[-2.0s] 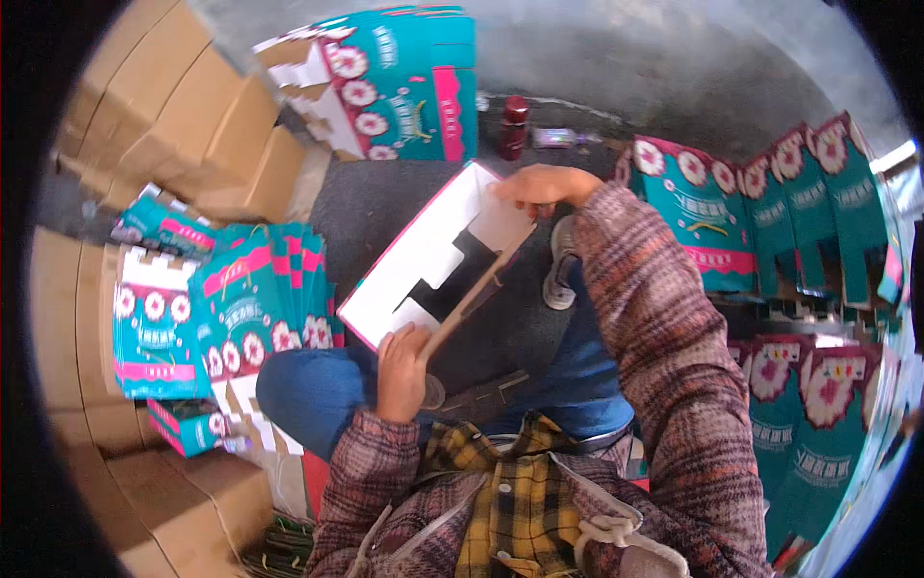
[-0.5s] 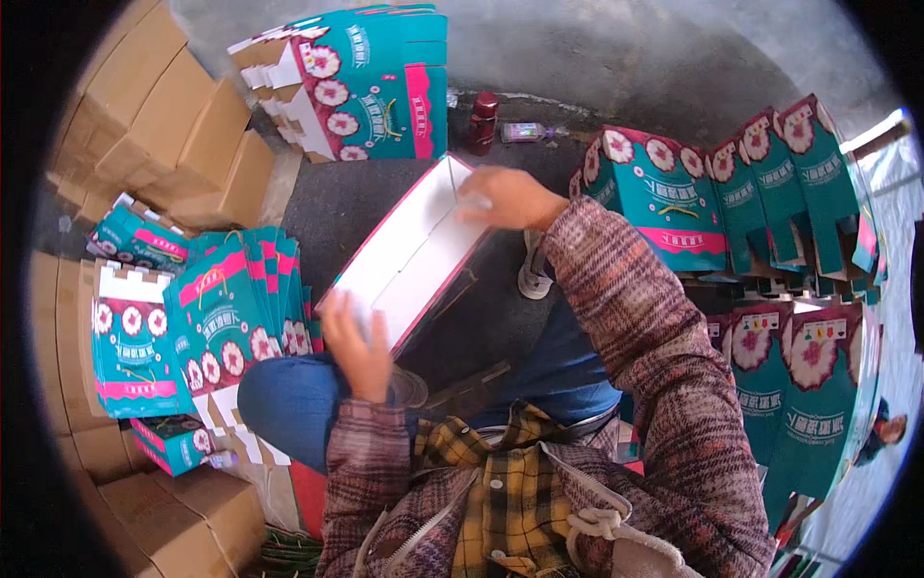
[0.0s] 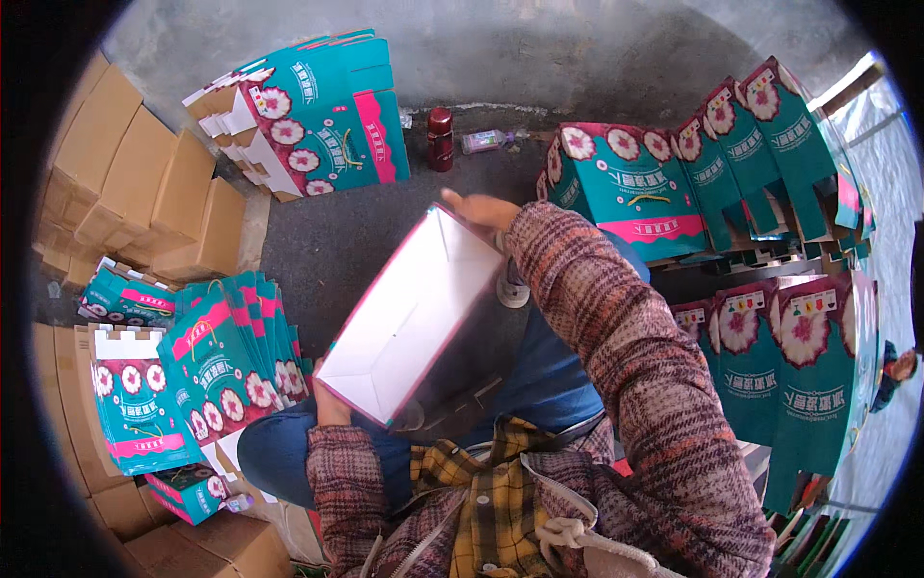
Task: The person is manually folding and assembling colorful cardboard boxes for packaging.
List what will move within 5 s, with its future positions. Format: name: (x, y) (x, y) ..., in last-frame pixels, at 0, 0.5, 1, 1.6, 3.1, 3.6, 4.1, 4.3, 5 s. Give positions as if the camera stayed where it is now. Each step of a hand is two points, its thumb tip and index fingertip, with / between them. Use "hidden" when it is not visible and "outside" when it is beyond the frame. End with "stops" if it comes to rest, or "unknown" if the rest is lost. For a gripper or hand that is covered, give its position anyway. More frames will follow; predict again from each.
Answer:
teal and pink cardboard gift box: (410, 315) (378, 237) (423, 279) (416, 284) (440, 286) (455, 286) (438, 288) (451, 286) (625, 133)
left hand: (330, 340)/(348, 329) (300, 339)/(307, 319) (321, 328)/(332, 315) (368, 327)/(353, 322) (343, 332)/(352, 326) (387, 340)/(362, 320) (347, 330)/(360, 330) (368, 324)/(374, 331) (551, 211)/(526, 171)
right hand: (458, 182)/(467, 216) (487, 169)/(477, 187) (475, 203)/(475, 211) (466, 247)/(467, 244) (484, 247)/(466, 203) (486, 207)/(503, 193) (474, 266)/(479, 226) (478, 250)/(497, 218) (720, 168)/(720, 158)

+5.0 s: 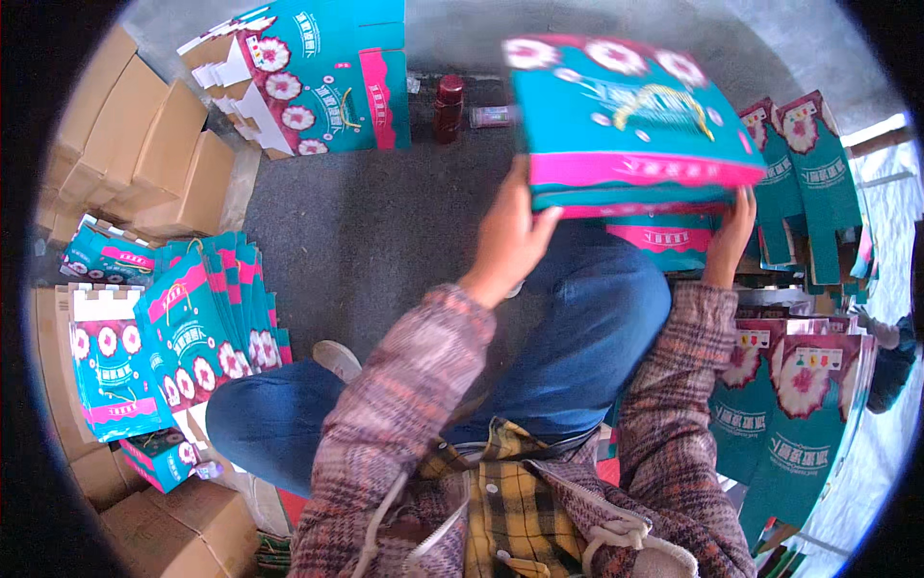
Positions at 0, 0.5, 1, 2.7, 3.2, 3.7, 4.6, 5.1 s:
teal and pink cardboard gift box: (632, 127) (660, 169) (666, 155) (676, 168) stops
teal and pink cardboard gift box: (188, 340) (188, 340) (188, 340) (165, 383) (133, 310) (446, 318) (329, 287) (359, 319)
left hand: (550, 209)/(526, 161) (622, 229)/(616, 209) (385, 380)/(364, 325) (210, 416)/(205, 410) (143, 426)/(151, 416) (425, 374)/(422, 344) (159, 311)/(116, 288) (349, 389)/(336, 323)
right hand: (737, 185)/(737, 173) (671, 195)/(691, 175) (632, 195)/(653, 158) (506, 250)/(502, 215) (530, 252)/(537, 219) (489, 229)/(470, 244) (421, 254)/(404, 240) (420, 232)/(407, 228)

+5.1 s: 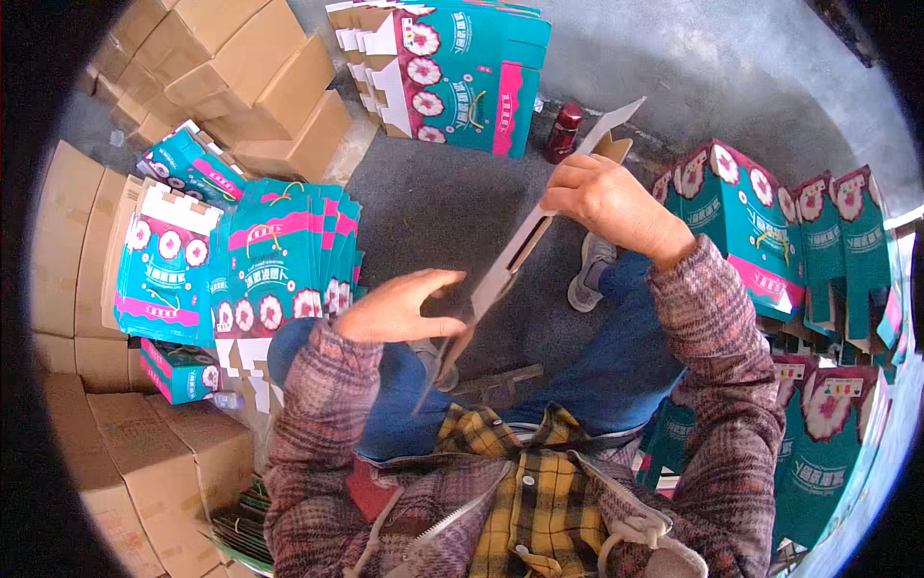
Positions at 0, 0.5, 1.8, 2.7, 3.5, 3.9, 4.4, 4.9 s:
teal and pink cardboard gift box: (523, 246) (496, 239) (522, 229) (517, 235) (504, 231) (505, 234) (511, 231) (508, 214)
teal and pink cardboard gift box: hidden hidden hidden (253, 273) (243, 304) (241, 286) (241, 229) (231, 234)
stack of flat teal box blanks: hidden hidden hidden (273, 278) (259, 307) (257, 290) (256, 235) (250, 239)
left hand: (456, 327)/(458, 270) (488, 289)/(487, 262) (499, 243)/(481, 206) (271, 318)/(284, 314) (247, 381)/(258, 375) (231, 367)/(241, 362) (251, 318)/(262, 327) (496, 283)/(451, 215)
right hand: (567, 206)/(558, 200) (526, 200)/(521, 175) (539, 191)/(522, 203) (551, 201)/(545, 204) (557, 204)/(554, 205) (552, 213)/(554, 206) (557, 205)/(555, 206) (530, 209)/(527, 205)

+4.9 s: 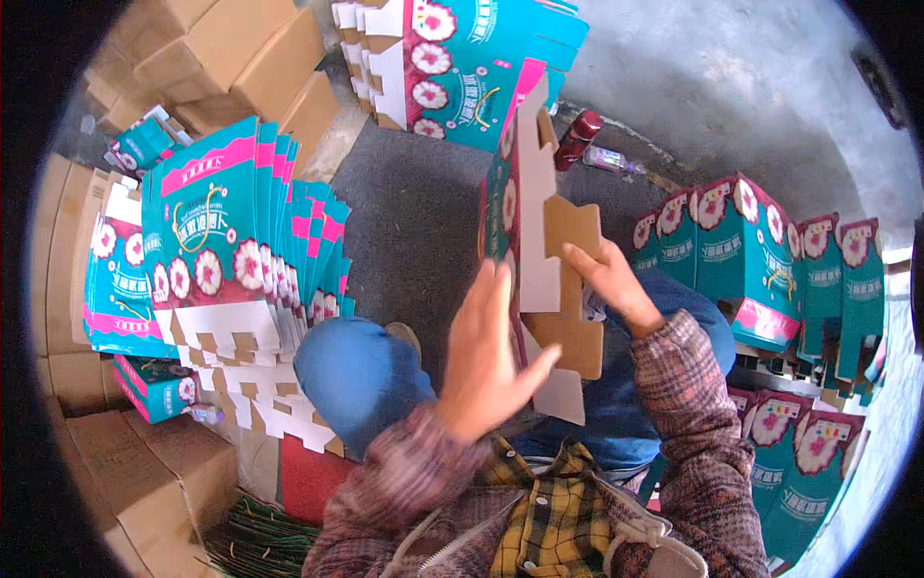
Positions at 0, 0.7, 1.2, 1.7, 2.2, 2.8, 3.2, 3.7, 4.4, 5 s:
teal and pink cardboard gift box: (537, 246) (545, 278) (542, 301) (547, 303) (535, 281) (482, 275) (478, 265) (479, 268) (505, 323) (516, 262)
left hand: (537, 340)/(493, 263) (498, 361)/(508, 328) (509, 392)/(522, 342) (520, 415)/(515, 364) (553, 378)/(556, 345) (460, 362)/(455, 342) (450, 332)/(426, 303) (460, 336)/(442, 309) (400, 323)/(407, 311) (372, 304)/(401, 283)
right hand: (565, 244)/(558, 236) (593, 216)/(592, 203) (583, 213)/(581, 186) (590, 163)/(601, 119) (561, 218)/(559, 215) (563, 233)/(556, 235) (533, 275)/(520, 237) (529, 277)/(521, 254) (586, 216)/(567, 234) (615, 208)/(592, 212)

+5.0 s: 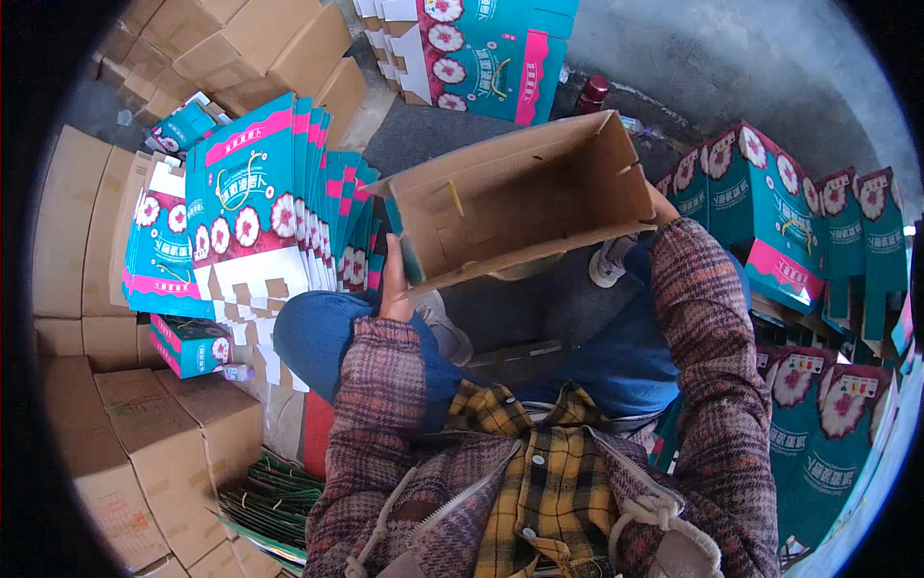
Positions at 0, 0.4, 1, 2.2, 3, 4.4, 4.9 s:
teal and pink cardboard gift box: (517, 199) (513, 231) (520, 234) (522, 246) (524, 237) (813, 192) (801, 176)
left hand: (382, 234)/(412, 222) (445, 251)/(435, 238) (457, 254)/(436, 242) (472, 275)/(428, 229) (465, 253)/(453, 260) (759, 268)/(777, 210) (483, 279)/(469, 228)
right hand: (612, 150)/(593, 158) (584, 186)/(587, 181) (585, 148)/(591, 165) (580, 249)/(584, 224) (569, 201)/(599, 182) (799, 223)/(825, 211) (811, 221)/(832, 210)

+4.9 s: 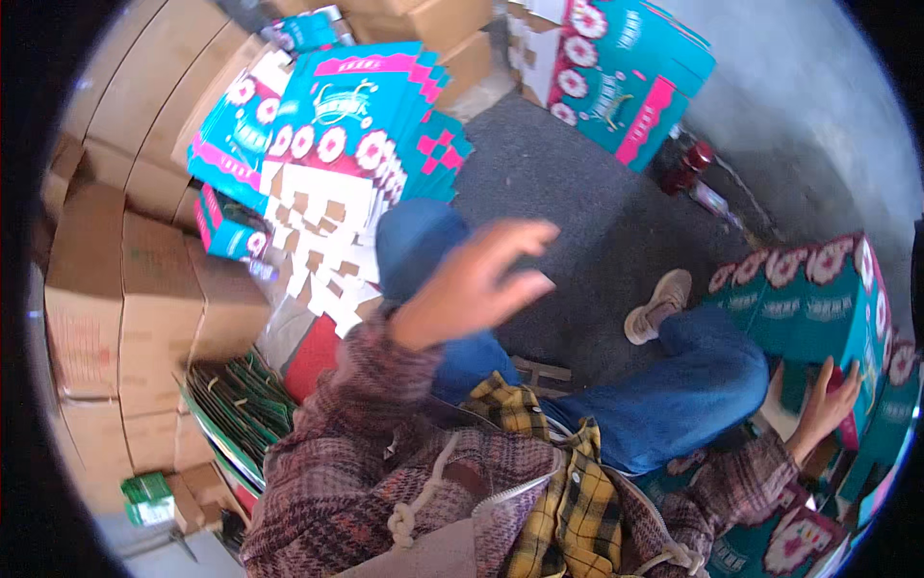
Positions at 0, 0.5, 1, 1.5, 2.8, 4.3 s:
teal and pink cardboard gift box: (332, 130) (332, 130) (329, 134) (292, 138) (624, 208) (641, 218)
left hand: (540, 279)/(546, 229) (375, 182)/(387, 178) (348, 174)/(368, 167) (323, 170)/(328, 169) (604, 289)/(599, 197) (565, 288)/(598, 246)
right hand: (841, 356)/(863, 354) (698, 266)/(702, 241) (682, 267)/(686, 246) (685, 279)/(691, 255) (662, 180)/(645, 194) (701, 132)/(709, 141)

